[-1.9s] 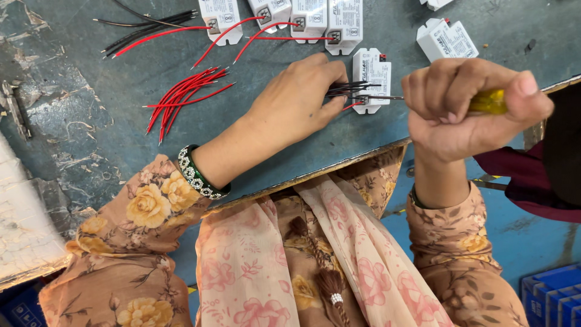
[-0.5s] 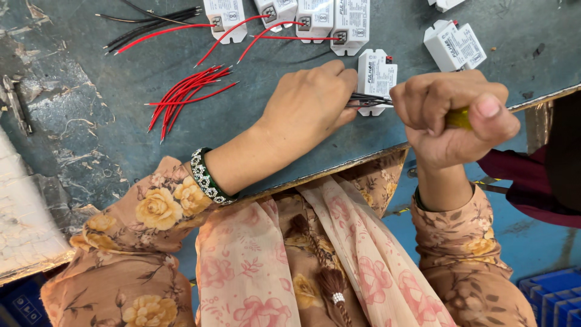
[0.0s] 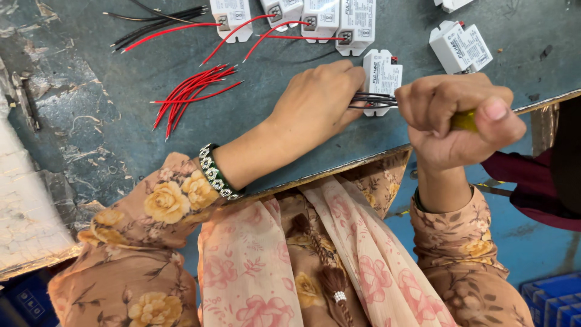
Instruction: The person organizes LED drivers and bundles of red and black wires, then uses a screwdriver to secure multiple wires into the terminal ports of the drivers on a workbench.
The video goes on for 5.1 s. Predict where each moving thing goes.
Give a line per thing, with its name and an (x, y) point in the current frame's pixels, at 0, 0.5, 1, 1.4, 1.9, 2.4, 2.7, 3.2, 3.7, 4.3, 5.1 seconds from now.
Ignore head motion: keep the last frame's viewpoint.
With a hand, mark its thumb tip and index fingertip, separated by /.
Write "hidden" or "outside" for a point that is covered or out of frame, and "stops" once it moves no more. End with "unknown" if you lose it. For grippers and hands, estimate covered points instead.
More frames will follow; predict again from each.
yellow-handled screwdriver: (457, 118) (480, 78) (486, 78) (526, 114) (461, 130) (442, 133) (439, 132) (424, 140) (428, 143) (414, 108) outside
small bunch of black wires: (370, 100) (350, 41) outside (376, 56) (326, 78) (322, 97) (324, 99) (337, 114) (343, 118) (276, 89) (280, 51)
white LED driver: (357, 25) (357, 25) (375, 20) (358, 83) (351, 102) stops
left hand: (362, 109)/(351, 90) (344, 57)/(338, 65) (378, 32)/outside (370, 85)/(357, 47) (324, 96)/(319, 84) (318, 115)/(313, 105) (320, 115)/(312, 104) (326, 124)/(317, 113) (331, 129)/(322, 114) (287, 100)/(280, 96) (284, 60)/(277, 51)
right hand: (501, 99)/(451, 132) (550, 57)/(464, 97) (550, 54)/(472, 98) outside/(503, 132) (531, 124)/(449, 144) (492, 116)/(432, 147) (489, 115)/(428, 146) (468, 122)/(419, 151) (468, 128)/(418, 155) (457, 88)/(405, 128) outside

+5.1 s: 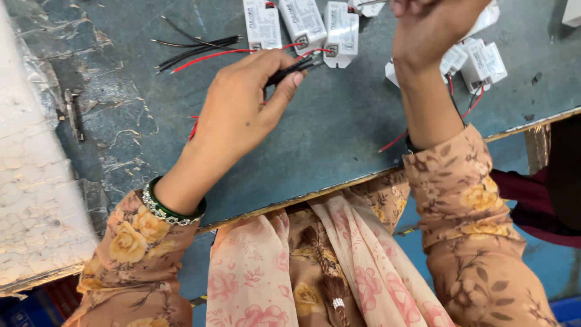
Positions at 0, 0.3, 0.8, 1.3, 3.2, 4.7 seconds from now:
yellow-handled screwdriver: (399, 3) outside (471, 58) (450, 112) (463, 121) (421, 155)
small bunch of black wires: (292, 69) (291, 71) (317, 100) (318, 108) (311, 5) (307, 137)
white LED driver: (341, 35) (333, 61) (378, 103) stops
white LED driver: (302, 24) (302, 24) (302, 24) (302, 24) (313, 48) (324, 133)
left hand: (296, 78)/(289, 69) (294, 81)/(287, 70) (320, 116)/(316, 104) (322, 118)/(316, 105) (321, 39)/(299, 12) (309, 151)/(304, 134)
right hand: outside/(432, 11) outside/(422, 18) (531, 21)/(453, 84) (504, 83)/(440, 133) (538, 108)/(457, 130) (461, 139)/(415, 167)

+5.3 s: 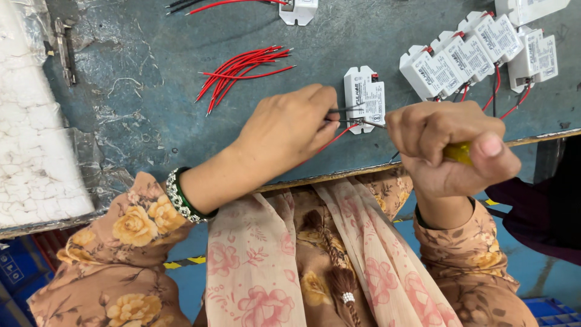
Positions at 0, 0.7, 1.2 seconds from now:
yellow-handled screwdriver: (451, 149) (448, 168) (467, 152)
small bunch of black wires: (341, 111) (347, 123) (345, 123)
left hand: (335, 124)/(327, 113) (340, 139)/(329, 130) (338, 138)/(328, 130)
right hand: (497, 137)/(441, 162) (485, 158)/(444, 179) (514, 135)/(457, 165)

